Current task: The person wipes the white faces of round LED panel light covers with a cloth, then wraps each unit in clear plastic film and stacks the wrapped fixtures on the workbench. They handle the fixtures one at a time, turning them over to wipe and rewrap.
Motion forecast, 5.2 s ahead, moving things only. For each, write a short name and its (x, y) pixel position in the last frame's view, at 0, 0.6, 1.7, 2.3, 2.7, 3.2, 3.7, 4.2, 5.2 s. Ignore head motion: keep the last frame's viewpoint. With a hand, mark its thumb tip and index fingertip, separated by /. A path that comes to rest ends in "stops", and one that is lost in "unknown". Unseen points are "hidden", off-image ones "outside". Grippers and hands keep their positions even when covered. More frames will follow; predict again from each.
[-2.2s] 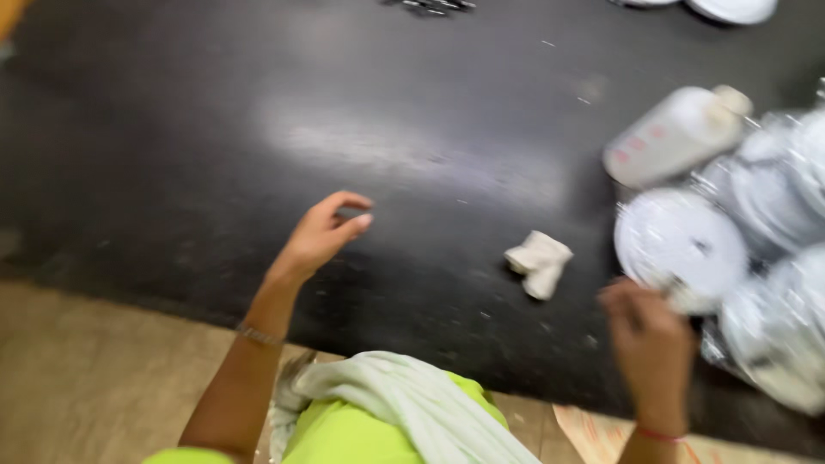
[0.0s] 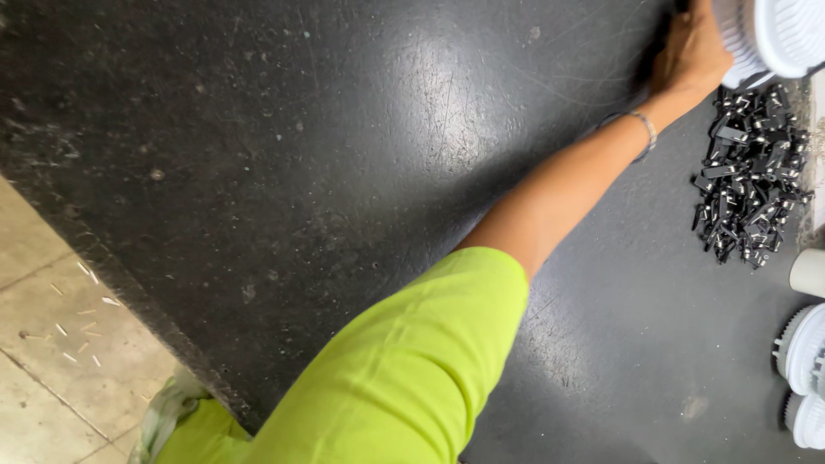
round white LED panel light: (793, 28) (598, 212) (581, 454) outside outside stops
round white LED panel light: hidden (516, 233) outside outside outside outside outside stops
left hand: (724, 39)/outside (498, 284)/(502, 224) outside/(377, 416) (410, 460)/(392, 414) outside outside outside outside outside
right hand: (477, 437)/(492, 432) outside/(563, 444) outside outside outside outside outside outside outside

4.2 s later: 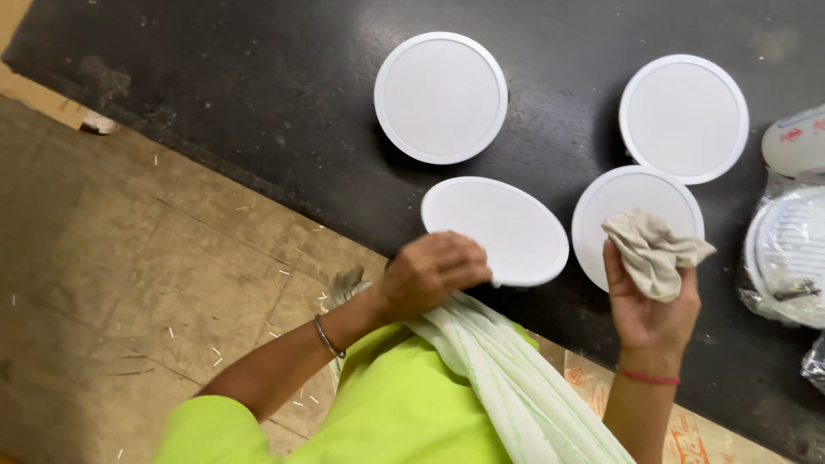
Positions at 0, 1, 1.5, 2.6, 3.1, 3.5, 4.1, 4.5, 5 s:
small off-white cloth: (654, 251) (592, 224) (767, 255) outside (616, 91) (596, 88) (725, 59) (774, 86) (693, 133)
white plastic bottle with red markings: (797, 142) (797, 142) (797, 142) outside outside outside outside outside outside
left hand: (478, 271)/(486, 265) (599, 226)/(603, 214) outside outside (658, 7)/(711, 4) (638, 4)/(685, 3) (650, 44)/outside (629, 13)/outside (627, 115)/(626, 90)
right hand: (686, 247)/(658, 217) (600, 272)/(612, 231) (805, 270)/(795, 245) outside (656, 52)/(641, 35) (634, 48)/(616, 35) (742, 58)/(735, 37) (791, 83)/(788, 72) (710, 141)/(709, 128)

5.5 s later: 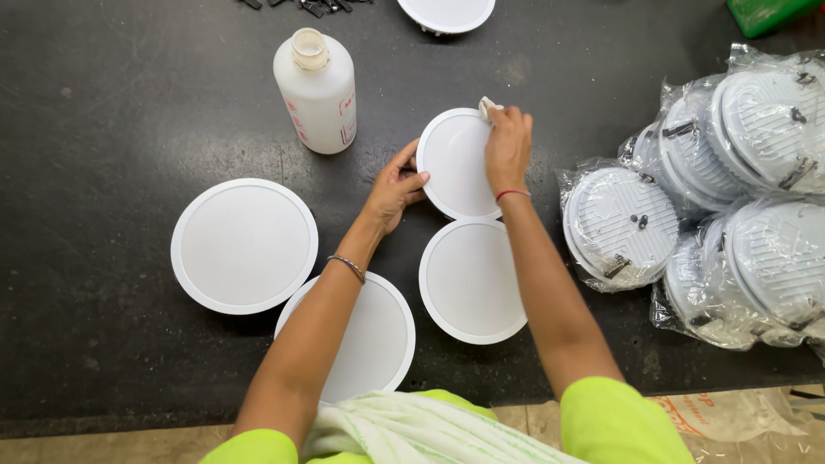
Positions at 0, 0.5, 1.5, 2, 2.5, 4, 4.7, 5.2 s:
small off-white cloth: (489, 108) (449, 107) (414, 158) (455, 190) (453, 116) (437, 76) (436, 73) (428, 75)
round white LED panel light: (469, 164) (469, 165) (470, 164) (469, 165) (470, 164) (457, 131) stops
left hand: (429, 177)/(424, 141) (429, 177)/(424, 141) (398, 151)/(421, 144) (414, 164)/(424, 144) (419, 165)/(424, 143) (413, 145)/(409, 114) stops
right hand: (490, 119)/(483, 103) (475, 123)/(464, 105) (440, 178)/(421, 166) (479, 201)/(460, 189) (462, 131)/(452, 119) (459, 92)/(447, 74) (453, 89)/(442, 74) (450, 92)/(437, 75)

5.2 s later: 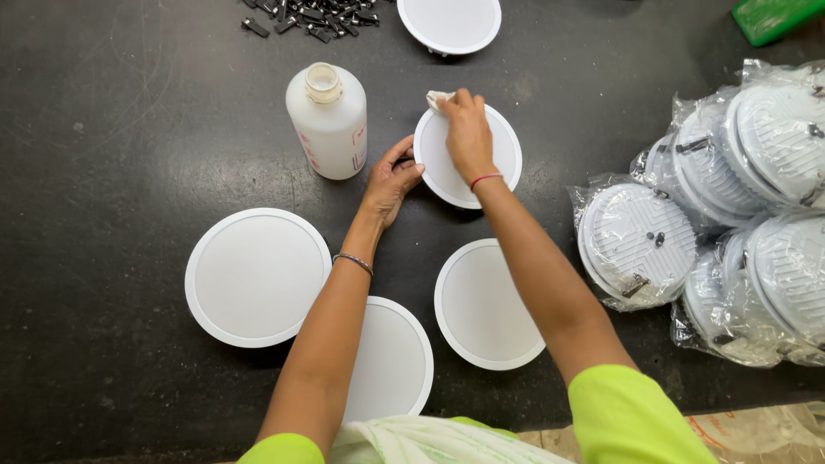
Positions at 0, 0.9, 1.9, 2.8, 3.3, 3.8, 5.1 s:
small off-white cloth: (438, 99) (464, 97) (451, 92) (427, 152) (442, 173) (519, 162) (440, 274)
round white LED panel light: (467, 153) (466, 154) (465, 153) (464, 156) (467, 153) (467, 155) (470, 186)
left hand: (424, 167)/(419, 137) (423, 169)/(419, 138) (422, 169)/(418, 137) (400, 150)/(416, 135) (411, 163)/(417, 137) (419, 166)/(419, 137) (429, 267)/(433, 248)
right hand: (460, 116)/(447, 100) (472, 116)/(462, 100) (464, 110)/(452, 98) (450, 167)/(420, 151) (460, 193)/(441, 179) (523, 176)/(512, 165) (464, 294)/(442, 277)

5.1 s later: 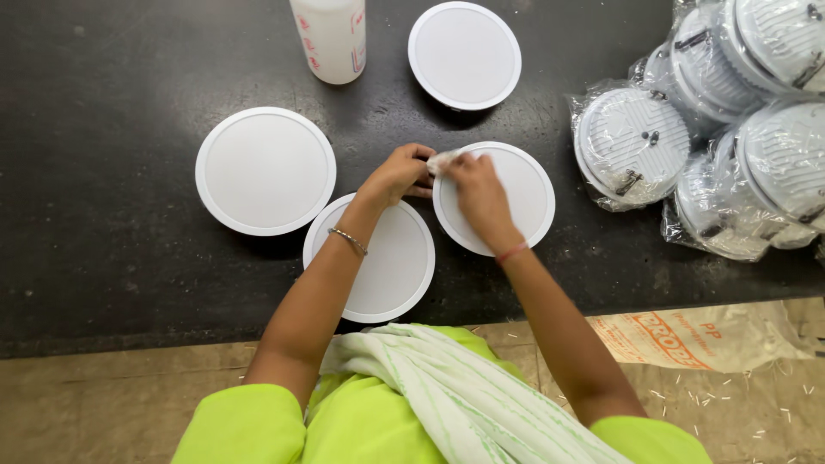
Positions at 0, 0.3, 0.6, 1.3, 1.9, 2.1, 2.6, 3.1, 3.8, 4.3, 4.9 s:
small off-white cloth: (441, 162) (478, 243) (536, 159) (472, 239) (335, 204) (356, 307) (350, 214) (337, 280) (264, 212) (274, 88) (308, 166)
round white LED panel light: (494, 198) (495, 199) (495, 202) (517, 190) stops
round white LED panel light: (370, 256) (370, 256) (370, 256) (370, 256) (382, 246) (379, 242) (380, 246) (397, 239) (400, 247) stops
round white LED panel light: (266, 170) (266, 170) (266, 170) (266, 170) (266, 170) (266, 170) (266, 170) (266, 170) (283, 157) (280, 161) (281, 163)
left hand: (430, 169)/(434, 154) (443, 169)/(455, 162) (449, 171)/(459, 164) (443, 158)/(434, 132) (342, 296)/(322, 256) (326, 284)/(322, 253) (329, 288)/(319, 256) (328, 272)/(336, 246) (268, 219)/(238, 195) (266, 221)/(226, 190) (241, 217)/(222, 190)
right hand: (463, 182)/(443, 166) (495, 263)/(477, 244) (543, 182)/(532, 167) (484, 245)/(476, 229) (365, 223)/(329, 209) (403, 307)/(364, 312) (385, 227)/(355, 222) (385, 284)/(351, 276) (298, 216)/(263, 216) (293, 115)/(265, 95) (336, 173)/(309, 172)

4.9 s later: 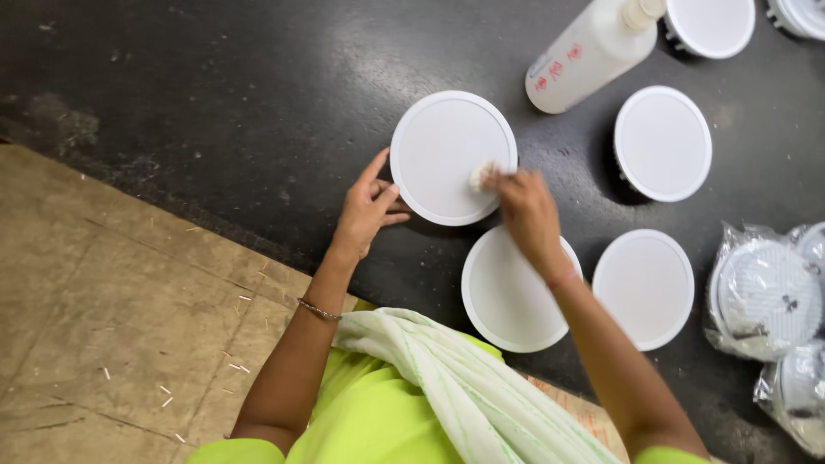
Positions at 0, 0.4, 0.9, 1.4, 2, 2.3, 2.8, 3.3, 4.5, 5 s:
small off-white cloth: (486, 177) (505, 161) (491, 188) (410, 279) (563, 339) (608, 360) (636, 354) (654, 317) (726, 129) (665, 110)
round white LED panel light: (663, 143) (663, 143) (663, 143) (663, 143) (663, 143) (663, 143) (665, 151) (701, 164) (682, 173) (675, 171)
round white LED panel light: (454, 157) (451, 157) (452, 158) (448, 155) (329, 122) stops
left hand: (398, 187)/(388, 152) (395, 188)/(385, 153) (395, 187)/(385, 153) (392, 183)/(384, 149) (234, 155)/(225, 107) (482, 175)/(489, 144) (613, 129)/(617, 122) (637, 144)/(640, 131) (633, 158)/(632, 142) (620, 162)/(626, 138)
right hand: (506, 195)/(485, 182) (518, 175)/(502, 161) (503, 202)/(492, 196) (429, 291)/(417, 281) (570, 345)/(564, 327) (615, 366)/(611, 348) (643, 359)/(638, 345) (660, 324)/(654, 306) (728, 148)/(732, 132) (673, 136)/(667, 118)

